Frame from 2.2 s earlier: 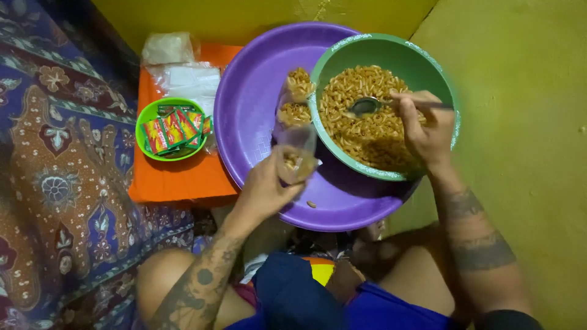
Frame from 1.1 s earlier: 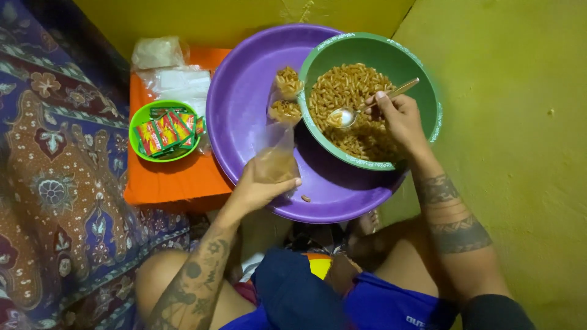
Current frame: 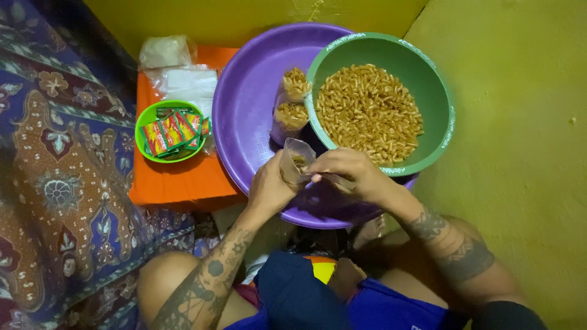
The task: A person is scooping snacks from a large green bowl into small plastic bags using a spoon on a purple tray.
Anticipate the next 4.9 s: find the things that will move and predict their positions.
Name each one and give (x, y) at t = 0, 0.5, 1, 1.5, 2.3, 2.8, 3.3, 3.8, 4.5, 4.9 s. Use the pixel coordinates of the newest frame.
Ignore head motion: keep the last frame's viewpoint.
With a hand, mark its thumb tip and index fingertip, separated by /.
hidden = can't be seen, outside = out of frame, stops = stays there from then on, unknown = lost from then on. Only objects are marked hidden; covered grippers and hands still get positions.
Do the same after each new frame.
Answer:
metal spoon: (321, 172) (333, 153) (331, 146) (332, 148) (329, 154) (328, 156) (326, 155) (328, 150) stops
right hand: (321, 170)/(309, 170) (328, 159)/(321, 156) (341, 139)/(330, 142) (343, 141)/(329, 141) (332, 152)/(322, 152) (332, 158)/(322, 154) (329, 159)/(324, 155) (333, 151)/(328, 148) (329, 158)/(325, 154) (330, 157)/(325, 155)

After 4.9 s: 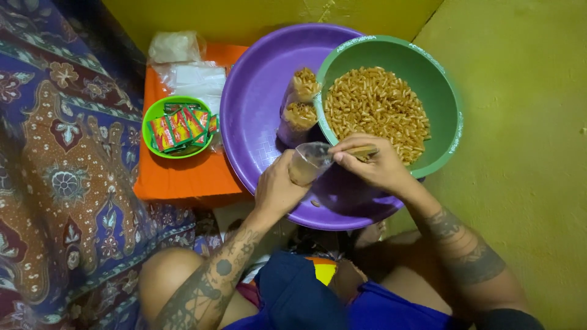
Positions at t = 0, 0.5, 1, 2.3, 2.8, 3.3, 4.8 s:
metal spoon: (338, 154) (342, 151) (358, 135) (396, 108) (362, 138) (339, 148) (334, 164)
small clear plastic snack bag: (309, 164) (311, 163) (311, 158) (300, 153) (312, 160) (309, 160) (310, 166)
right hand: (337, 158)/(332, 156) (338, 154)/(333, 154) (373, 135)/(352, 130) (425, 90)/(405, 95) (372, 118)/(359, 127) (338, 150)/(330, 145) (331, 166)/(327, 160)

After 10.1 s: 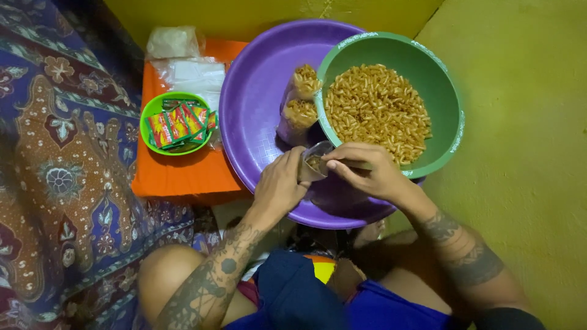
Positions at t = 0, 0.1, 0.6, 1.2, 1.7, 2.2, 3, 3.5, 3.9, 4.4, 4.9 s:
metal spoon: (336, 160) (336, 159) (348, 145) (403, 97) (390, 111) (398, 104) (366, 134) (337, 155) (333, 157) stops
small clear plastic snack bag: (314, 162) (313, 162) (313, 163) (256, 132) (248, 134) (300, 155) (316, 160) (313, 162) (312, 163) (314, 165) (313, 169)
left hand: (306, 186)/(304, 151) (308, 183)/(306, 151) (302, 187)/(302, 149) (264, 161)/(251, 120) (280, 152)/(259, 129) (314, 184)/(303, 157) (318, 187)/(308, 168) (312, 188)/(305, 165) (315, 176)/(312, 154) (314, 174)/(312, 171) (322, 185)/(320, 170)
right hand: (332, 162)/(326, 160) (334, 161)/(328, 159) (349, 143)/(344, 144) (415, 88)/(407, 100) (394, 104)/(390, 113) (413, 88)/(401, 103) (365, 128)/(360, 133) (332, 157)/(326, 157) (328, 159)/(324, 157) stops

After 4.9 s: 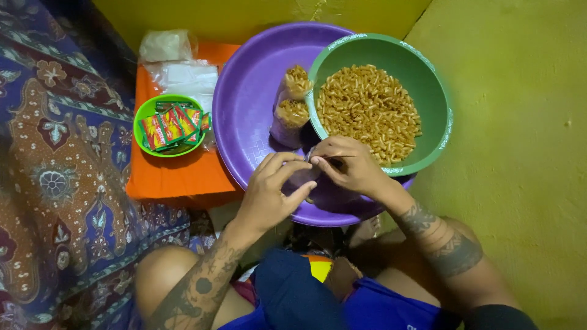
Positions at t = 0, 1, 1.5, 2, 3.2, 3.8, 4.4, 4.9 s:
metal spoon: (323, 158) (321, 158) (328, 156) (371, 119) (383, 106) (387, 106) (379, 110) (338, 146)
small clear plastic snack bag: (304, 169) (302, 171) (304, 167) (307, 162) (299, 155) (310, 163) (313, 167) (311, 168)
left hand: (313, 184)/(309, 169) (315, 188)/(307, 156) (297, 189)/(294, 151) (299, 189)/(296, 154) (303, 182)/(294, 156) (309, 197)/(303, 169) (311, 199)/(303, 178) (308, 197)/(304, 175)
right hand: (316, 159)/(312, 156) (316, 159)/(314, 160) (321, 153)/(316, 153) (361, 115)/(350, 117) (373, 104)/(369, 122) (383, 99)/(370, 107) (373, 106)/(362, 114) (333, 147)/(327, 147)

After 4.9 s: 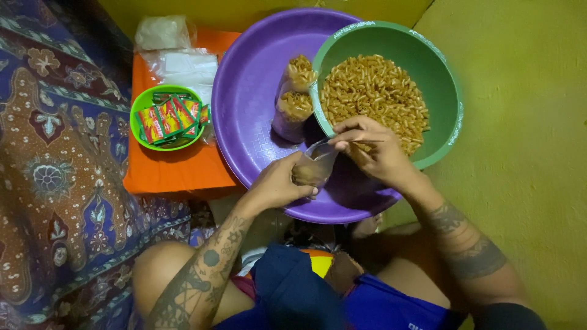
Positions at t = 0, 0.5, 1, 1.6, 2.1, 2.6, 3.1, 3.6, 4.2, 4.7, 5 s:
metal spoon: (343, 142) (341, 149) (333, 154) (332, 157) (331, 157) (329, 156) (329, 158) (337, 153) (393, 98) (384, 105) (390, 103)
small clear plastic snack bag: (315, 165) (314, 162) (313, 164) (311, 166) (312, 164) (309, 168) (309, 167) (313, 164) (313, 163) (311, 161) (303, 153)
left hand: (312, 194)/(307, 172) (307, 187)/(305, 160) (306, 187)/(305, 156) (311, 169)/(311, 164) (319, 171)/(315, 169) (324, 181)/(311, 144) (306, 186)/(301, 145) (304, 184)/(304, 150) (302, 182)/(302, 151) (305, 181)/(303, 151) (314, 176)/(302, 148)
right hand: (338, 143)/(332, 143) (332, 148)/(324, 149) (328, 155)/(320, 153) (327, 159)/(321, 155) (326, 160)/(321, 155) (325, 158)/(320, 154) (326, 158)/(320, 154) (332, 152)/(325, 150) (386, 95)/(383, 94) (374, 108)/(373, 109) (389, 99)/(381, 107)

